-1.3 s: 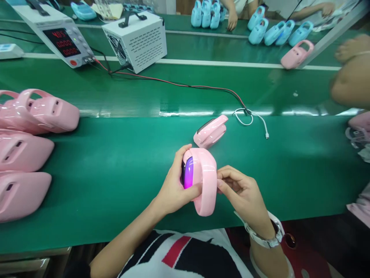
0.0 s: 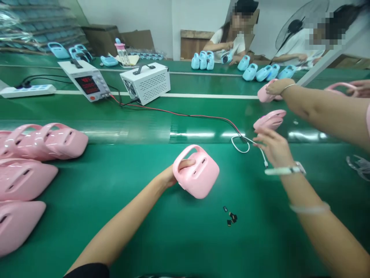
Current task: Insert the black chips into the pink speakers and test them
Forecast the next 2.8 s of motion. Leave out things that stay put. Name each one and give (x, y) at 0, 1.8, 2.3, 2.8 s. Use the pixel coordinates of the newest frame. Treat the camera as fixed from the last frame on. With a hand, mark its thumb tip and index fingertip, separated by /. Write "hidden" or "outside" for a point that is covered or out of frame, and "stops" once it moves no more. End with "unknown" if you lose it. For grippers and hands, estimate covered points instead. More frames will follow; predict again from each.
pink speaker: (269, 120) (288, 129) stops
pink speaker: (197, 172) (116, 232) (158, 216) (171, 195)
small black chip: hidden hidden (249, 211) (206, 184)
left hand: (199, 160)/(202, 167) (104, 265)/(105, 204) (154, 218)/(162, 182) (165, 186)/(172, 174)

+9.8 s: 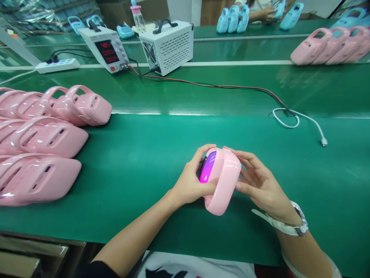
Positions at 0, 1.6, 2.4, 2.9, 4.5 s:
pink speaker: (220, 178) (213, 170) hidden hidden (238, 200)
pink speaker: (90, 107) (90, 107) (90, 107) (90, 107) (172, 127)
pink speaker: (61, 107) (61, 107) (61, 107) (61, 107) (137, 119)
small black chip: hidden (230, 170) (244, 182) hidden hidden
left hand: (225, 186)/(215, 148) (219, 174)/(205, 141) unknown
right hand: (232, 181)/(232, 156) (238, 175)/(236, 165) (244, 178)/(250, 184) (151, 108)/(148, 106) (163, 109)/(148, 103)

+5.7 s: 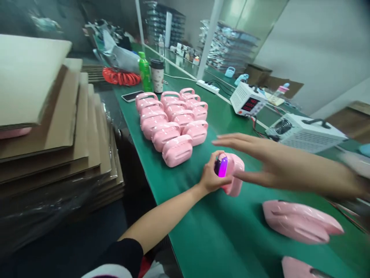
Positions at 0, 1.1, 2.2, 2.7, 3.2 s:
pink speaker: (230, 173) (216, 156) (218, 164) (225, 173) (219, 162)
pink speaker: (177, 151) outside (271, 251) stops
pink speaker: (166, 135) (258, 215) hidden (240, 202) (240, 202)
pink speaker: (195, 132) (195, 132) hidden (207, 139) (285, 172)
pink speaker: (184, 120) (184, 120) hidden (193, 120) (261, 149)
left hand: (234, 177)/(224, 153) (214, 150)/(211, 144) (219, 161)/(214, 146) (229, 177)/(226, 151) (227, 167)/(216, 142)
right hand: (232, 174)/(212, 150) (357, 254)/(295, 221) unknown

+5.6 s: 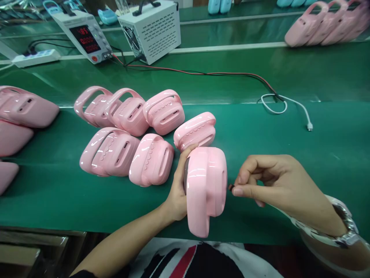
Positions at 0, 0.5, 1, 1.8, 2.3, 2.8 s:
pink speaker: hidden (210, 191) (207, 189) (210, 191) (217, 191) (218, 191)
small black chip: (231, 188) (228, 190) (224, 192) hidden hidden hidden
right hand: (225, 192)/(241, 189) (219, 202)/(237, 177) (221, 190)/(229, 172) (242, 184)/(228, 161) (232, 183)/(225, 162) (226, 184)/(225, 161)

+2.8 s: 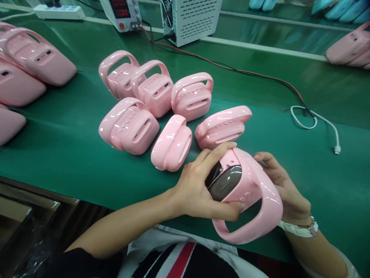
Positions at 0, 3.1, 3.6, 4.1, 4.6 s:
pink speaker: (243, 191) (291, 195) (256, 200) (251, 197) (249, 201)
right hand: (254, 185)/(257, 161) (305, 188)/(271, 164) (293, 188)/(266, 148) (274, 204)/(265, 156) (270, 206)/(262, 158)

